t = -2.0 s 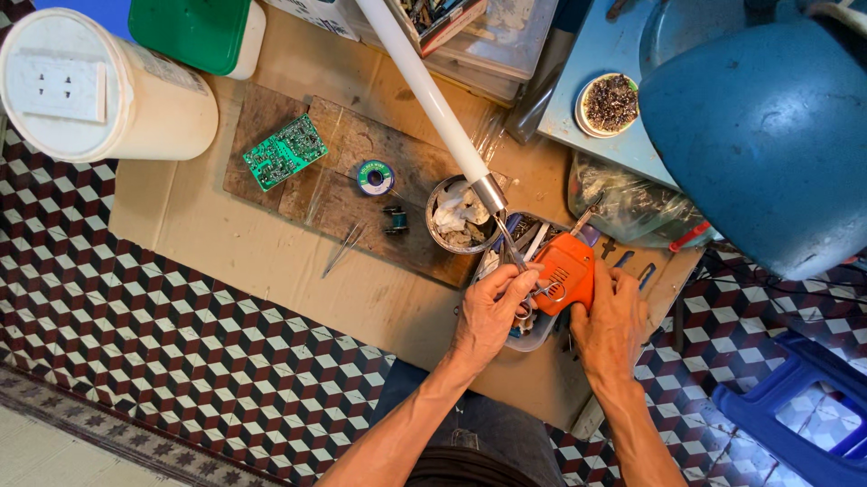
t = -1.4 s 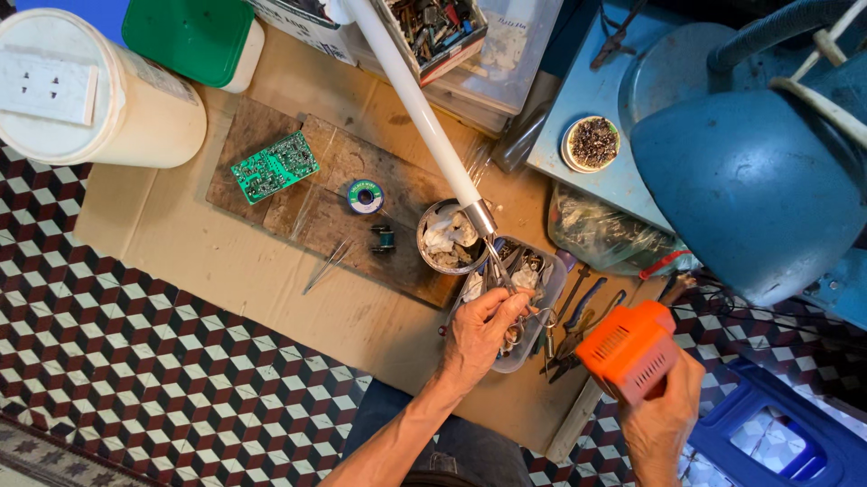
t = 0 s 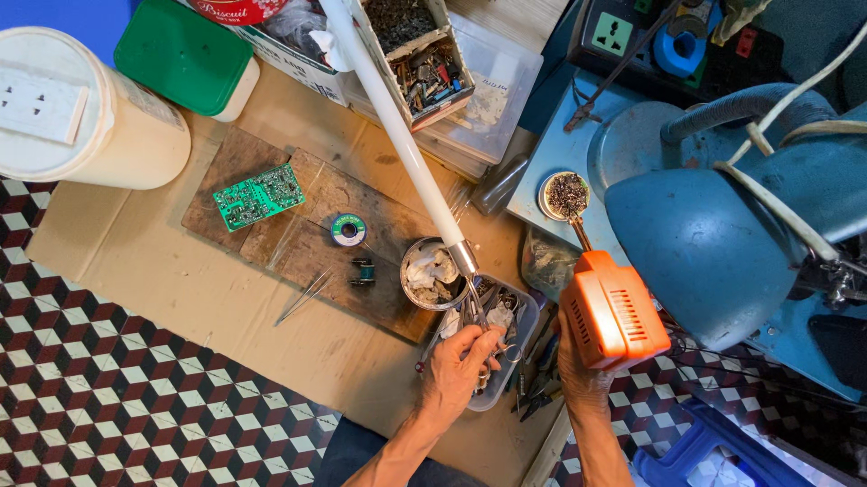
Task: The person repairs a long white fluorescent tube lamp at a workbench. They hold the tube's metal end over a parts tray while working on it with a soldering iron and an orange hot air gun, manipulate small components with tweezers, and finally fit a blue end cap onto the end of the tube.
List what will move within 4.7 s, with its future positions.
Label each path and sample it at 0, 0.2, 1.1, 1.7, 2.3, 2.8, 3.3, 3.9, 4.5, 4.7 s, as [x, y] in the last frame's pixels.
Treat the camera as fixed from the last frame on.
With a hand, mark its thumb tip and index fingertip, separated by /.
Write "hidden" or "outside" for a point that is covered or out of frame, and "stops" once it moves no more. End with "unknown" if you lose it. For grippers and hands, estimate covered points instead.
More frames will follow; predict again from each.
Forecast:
orange soldering gun: [611, 313] [613, 315] [626, 319] [620, 319] [627, 315] [626, 321] [625, 321] [628, 318] [625, 361] [630, 369]
right hand: [563, 310]/[566, 312] [562, 308]/[564, 313] [567, 310]/[560, 321] [564, 305]/[557, 321] [566, 306]/[558, 319] [564, 312]/[557, 318] [563, 309]/[554, 328] [565, 306]/[556, 325] [563, 339]/[557, 348] [566, 348]/[566, 344]

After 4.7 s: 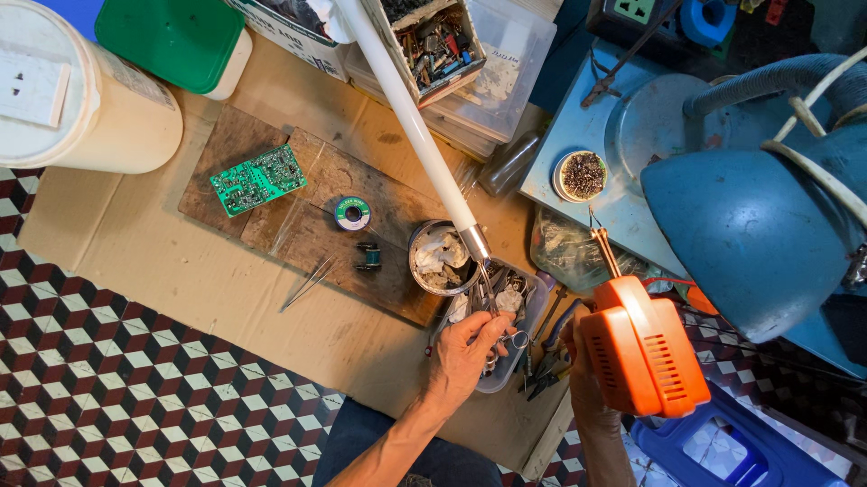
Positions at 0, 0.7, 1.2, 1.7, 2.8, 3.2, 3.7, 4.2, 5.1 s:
orange soldering gun: [641, 349] [648, 340] [580, 387] [560, 372] [558, 368] [557, 366] [560, 367] [561, 364] [593, 384]
left hand: [502, 322]/[512, 323] [502, 319]/[513, 318] [500, 325]/[512, 321] [497, 325]/[509, 333] [496, 326]/[507, 334] [495, 325]/[506, 337] [496, 325]/[508, 336] [497, 325]/[505, 338] [497, 331]/[509, 327]
right hand: [576, 329]/[575, 324] [580, 316]/[577, 316] [525, 388]/[523, 387] [514, 375]/[514, 364] [521, 379]/[519, 364] [519, 380]/[516, 366] [523, 380]/[521, 365] [519, 375]/[519, 359] [534, 379]/[538, 368]

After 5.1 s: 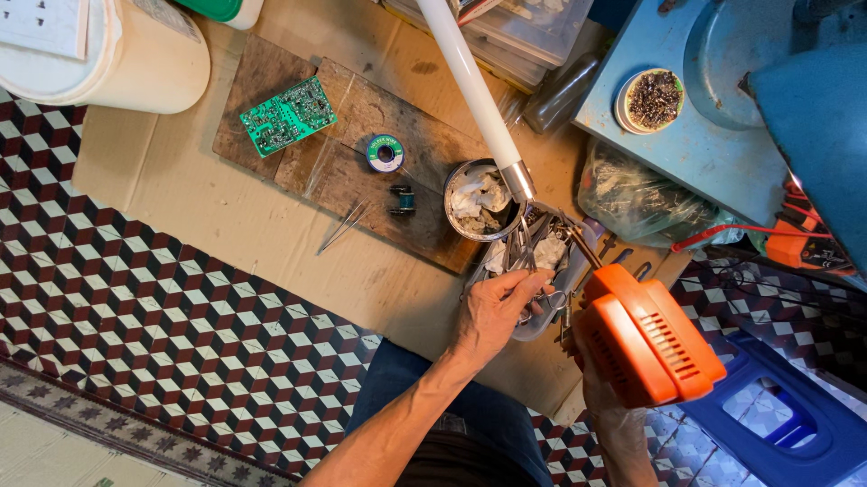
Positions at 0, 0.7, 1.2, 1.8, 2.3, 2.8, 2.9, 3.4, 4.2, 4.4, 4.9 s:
orange soldering gun: [643, 338] [549, 293] [547, 274] [538, 299] stops
steel ring-handled forceps: [531, 258] [483, 338] [471, 361] [406, 390] [402, 420] [394, 435] [397, 449] [418, 465] outside outside outside
left hand: [540, 279]/[553, 276] [486, 361]/[495, 355] [474, 382]/[481, 373] [419, 409]/[428, 396] [403, 450]/[409, 439] [399, 459]/[409, 452] [398, 475]/[406, 459] outside/[427, 475] outside/[396, 479] [366, 481]/[387, 459] [369, 450]/[385, 449]
right hand: [576, 331]/[581, 319] [570, 315]/[583, 291] [564, 292]/[585, 263] [412, 438]/[423, 409] [409, 460]/[424, 447] [396, 476]/[417, 453] [397, 483]/[420, 460] outside/[445, 467] outside outside outside

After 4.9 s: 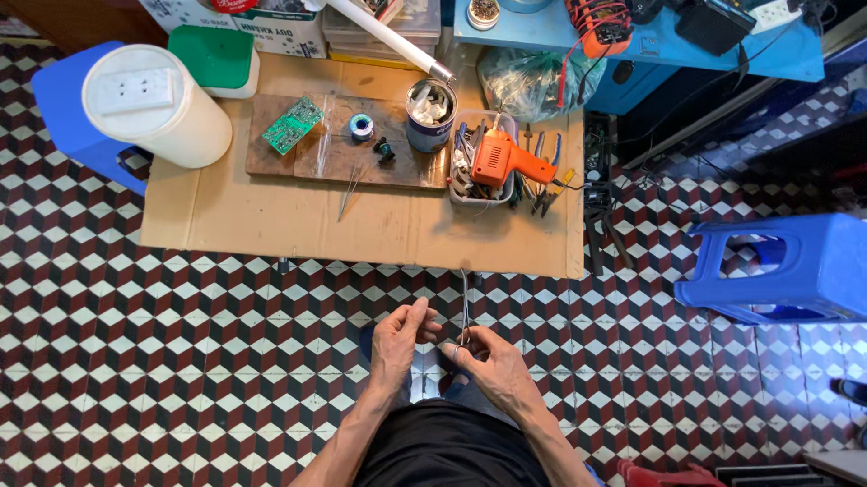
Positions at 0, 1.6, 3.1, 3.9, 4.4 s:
steel ring-handled forceps: [465, 311] [396, 220] [429, 208] stops
long white tube lamp: [379, 30] [379, 30] [379, 30] outside outside
right hand: [450, 349]/[458, 349] [383, 242]/[401, 252] [412, 247]/[437, 233] [458, 145]/[459, 145] [452, 130]/[455, 129]

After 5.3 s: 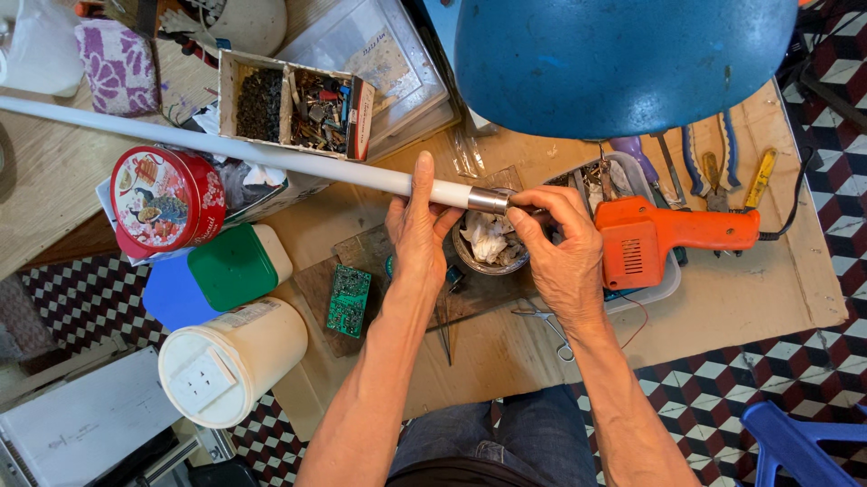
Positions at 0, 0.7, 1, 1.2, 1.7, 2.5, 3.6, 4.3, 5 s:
long white tube lamp: [264, 156] [266, 157] [243, 147] [240, 142] [237, 147] [236, 151] [242, 157] [265, 161] [291, 171]
left hand: [425, 127]/[427, 147] [417, 127]/[425, 144] [378, 117]/[384, 123] [363, 101]/[386, 117] [355, 116]/[378, 128] [356, 121]/[376, 131] [395, 155]/[411, 165] [429, 162]/[447, 157] [438, 177]/[455, 160]
right hand: [509, 210]/[514, 193] [506, 210]/[511, 196] [473, 210]/[488, 171] [458, 199]/[475, 165] [458, 210]/[474, 187] [474, 199]/[467, 188] [519, 250]/[506, 231] [557, 313]/[551, 291] [577, 353]/[573, 335]

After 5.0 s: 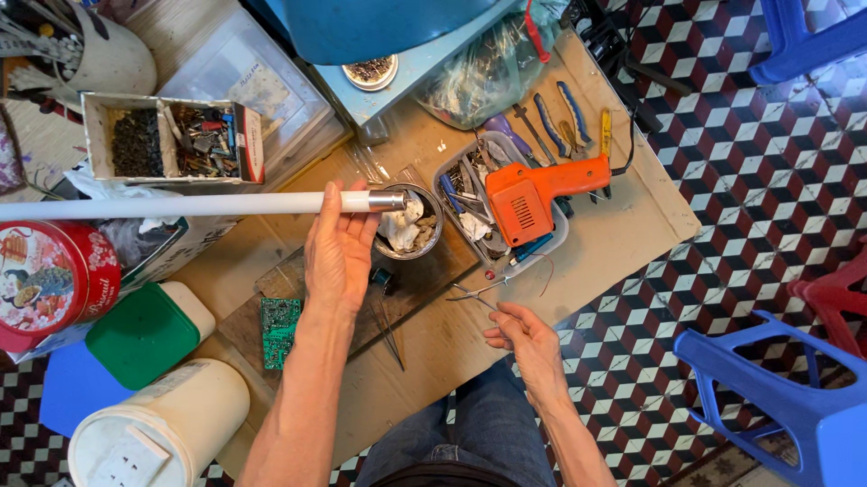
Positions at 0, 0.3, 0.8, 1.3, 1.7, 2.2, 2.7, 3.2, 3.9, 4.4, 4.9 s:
long white tube lamp: [183, 206] [190, 208] [247, 203] [247, 203] [247, 203] [247, 203] [247, 203] [247, 203] [247, 203] [77, 177] [110, 176]
left hand: [325, 169]/[342, 159] [325, 176]/[345, 166] [385, 293]/[392, 287] [501, 351]/[502, 346] [589, 352]/[586, 358] [742, 421]/[718, 414] [736, 384]/[720, 383] [628, 343]/[633, 326] [351, 204]/[340, 192] [330, 136]/[346, 131] [325, 126]/[340, 136]
right hand: [499, 310]/[494, 299] [491, 308]/[487, 297] [515, 309]/[501, 315] [570, 388]/[551, 380] [688, 408]/[636, 418] [786, 435]/[752, 408] [770, 402]/[734, 381] [707, 350]/[668, 337] [609, 229]/[585, 245] [554, 212]/[540, 228] [540, 191]/[531, 209]

